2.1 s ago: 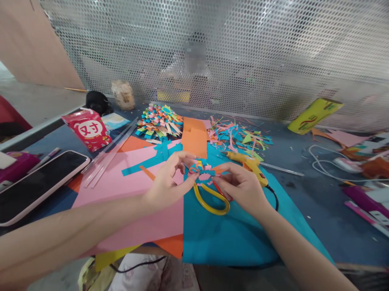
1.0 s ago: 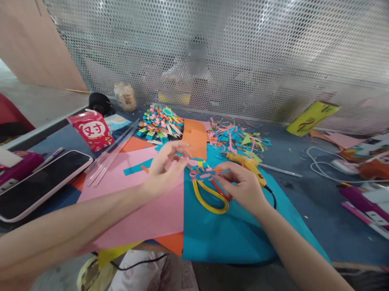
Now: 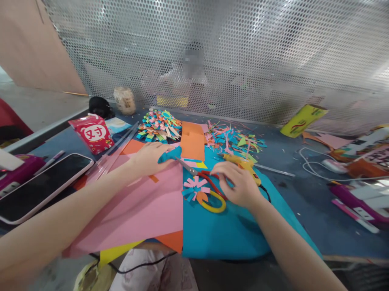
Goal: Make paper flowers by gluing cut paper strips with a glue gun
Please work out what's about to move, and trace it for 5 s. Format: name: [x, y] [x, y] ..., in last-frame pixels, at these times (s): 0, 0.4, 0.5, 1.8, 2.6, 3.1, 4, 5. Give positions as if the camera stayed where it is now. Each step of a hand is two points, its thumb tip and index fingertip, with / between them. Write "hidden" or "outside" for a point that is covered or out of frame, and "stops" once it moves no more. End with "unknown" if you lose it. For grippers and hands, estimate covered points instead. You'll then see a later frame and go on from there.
yellow hot glue gun: [245, 165] [245, 165] [245, 165] [247, 143] [225, 152] [226, 153] [227, 153] [246, 161]
left hand: [173, 160]/[175, 150] [195, 162]/[202, 155] [194, 161]/[203, 155] [189, 164]/[187, 158] [189, 166]/[188, 158] [189, 166]/[187, 158] [187, 164]/[186, 157] [186, 164]/[187, 157]
right hand: [223, 176]/[213, 175] [244, 156]/[240, 155] [242, 157]/[237, 157] [243, 152]/[252, 154] [224, 162]/[236, 157] [226, 162]/[237, 156] [227, 163]/[236, 157] [243, 164]/[253, 165]

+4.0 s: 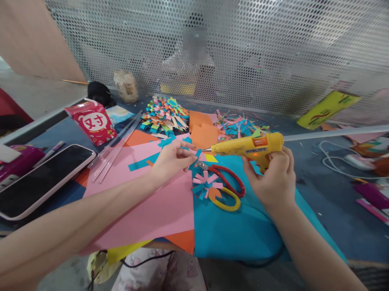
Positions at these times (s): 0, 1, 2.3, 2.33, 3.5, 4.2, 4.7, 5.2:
pink, blue and orange paper flower: [207, 185] [207, 185] [203, 181] [204, 181] [229, 154] [235, 149] [228, 170] [228, 177]
yellow hot glue gun: [253, 147] [263, 155] [257, 157] stops
short blue paper strip: [196, 158] [197, 156] [191, 151] [192, 150] [190, 144] [188, 144] [190, 151] [201, 167]
left hand: [197, 157]/[195, 150] [196, 157]/[197, 150] [190, 151]/[192, 129] [190, 151]/[192, 129] [195, 147]/[189, 134] [191, 146]/[186, 137] [199, 155]/[192, 142] [212, 169]/[203, 157]
right hand: [244, 158]/[256, 150] [257, 158]/[268, 159] [217, 191]/[206, 179] [217, 192]/[206, 179] [241, 160]/[237, 166] [246, 151]/[245, 156] [227, 174]/[232, 171] [228, 183]/[230, 176]

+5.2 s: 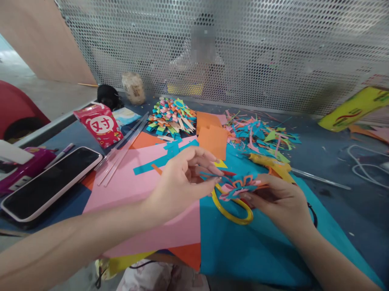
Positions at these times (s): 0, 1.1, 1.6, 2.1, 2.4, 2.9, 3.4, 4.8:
pink, blue and orange paper flower: [239, 187] [238, 186] [248, 199] [236, 209] [235, 211] [234, 212] [236, 210] [224, 173]
short blue paper strip: [210, 175] [211, 173] [217, 196] [225, 204] [225, 206] [223, 207] [213, 204] [219, 201]
left hand: [222, 178]/[212, 165] [222, 179]/[213, 160] [229, 180]/[221, 166] [227, 209]/[228, 184] [227, 210]/[228, 184] [223, 212]/[226, 183] [230, 193]/[225, 180] [218, 170]/[206, 158]
right hand: [240, 195]/[242, 186] [237, 191]/[242, 183] [256, 203]/[247, 199] [251, 218]/[235, 219] [252, 224]/[235, 226] [240, 221]/[237, 229] [248, 222]/[239, 219] [247, 177]/[248, 168]

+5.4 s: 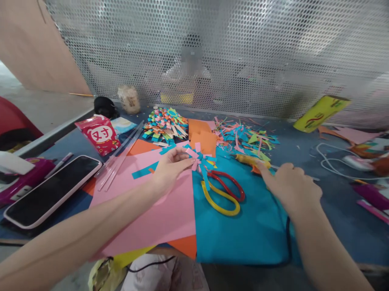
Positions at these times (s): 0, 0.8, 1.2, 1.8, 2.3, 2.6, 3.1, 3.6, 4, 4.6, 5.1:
yellow hot glue gun: [255, 163] [251, 159] [241, 161] [241, 161] [240, 160] [238, 162] [238, 160] [237, 161] [237, 161] [238, 161] [244, 158]
right hand: [254, 161]/[271, 171] [242, 169]/[256, 164] [237, 174]/[244, 163] [242, 171]/[248, 160] [242, 171]/[250, 157] [241, 171]/[248, 157] [242, 170]/[249, 155] [243, 172]/[244, 160] [242, 173]/[243, 161] [243, 172]/[244, 160] [246, 167]/[253, 159]

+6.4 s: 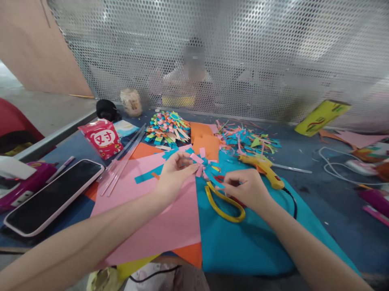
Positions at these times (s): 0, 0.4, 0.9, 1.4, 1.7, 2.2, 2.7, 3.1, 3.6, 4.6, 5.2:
pink, blue and orange paper flower: [204, 163] [212, 168] [215, 172] [218, 174] [219, 175] [210, 168] [219, 180] [220, 178] [220, 179] [218, 178] [233, 176]
short blue paper strip: [216, 182] [225, 189] [220, 180] [221, 183] [221, 183] [213, 178] hidden hidden hidden hidden hidden
left hand: [201, 164]/[190, 157] [207, 172]/[197, 163] [208, 174]/[198, 165] [210, 176]/[200, 169] [211, 178]/[201, 169] [204, 167]/[193, 159] [212, 177]/[207, 171] [204, 161]/[205, 158] [212, 171]/[214, 169] [210, 168]/[210, 171] [209, 165]/[210, 166]
right hand: [213, 182]/[230, 194] [214, 188]/[228, 194] [214, 183]/[230, 195] [209, 183]/[234, 194] [209, 184]/[235, 195] [225, 172]/[229, 185] [230, 178]/[226, 173] [229, 178]/[235, 183] [223, 182]/[231, 184] [223, 180]/[230, 183] [248, 181]/[240, 192]

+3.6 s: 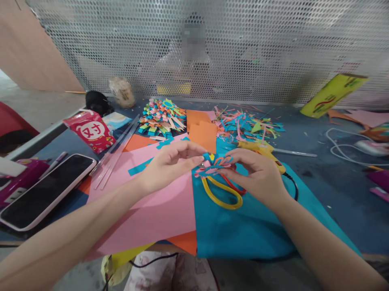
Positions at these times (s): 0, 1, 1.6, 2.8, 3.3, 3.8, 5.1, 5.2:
pink, blue and orange paper flower: [213, 167] [212, 165] [227, 162] [218, 174] [217, 176] [217, 177] [215, 173] [215, 168]
left hand: [204, 158]/[207, 155] [202, 155]/[203, 159] [201, 151]/[204, 154] [213, 176]/[210, 168] [211, 174]/[209, 167] [212, 176]/[210, 169] [202, 161]/[202, 156] [192, 147]/[190, 142]
right hand: [217, 169]/[226, 171] [217, 168]/[225, 170] [243, 166]/[235, 178] [225, 181]/[229, 198] [229, 181]/[226, 193] [226, 186]/[225, 190] [226, 183]/[223, 187] [229, 175]/[223, 179]

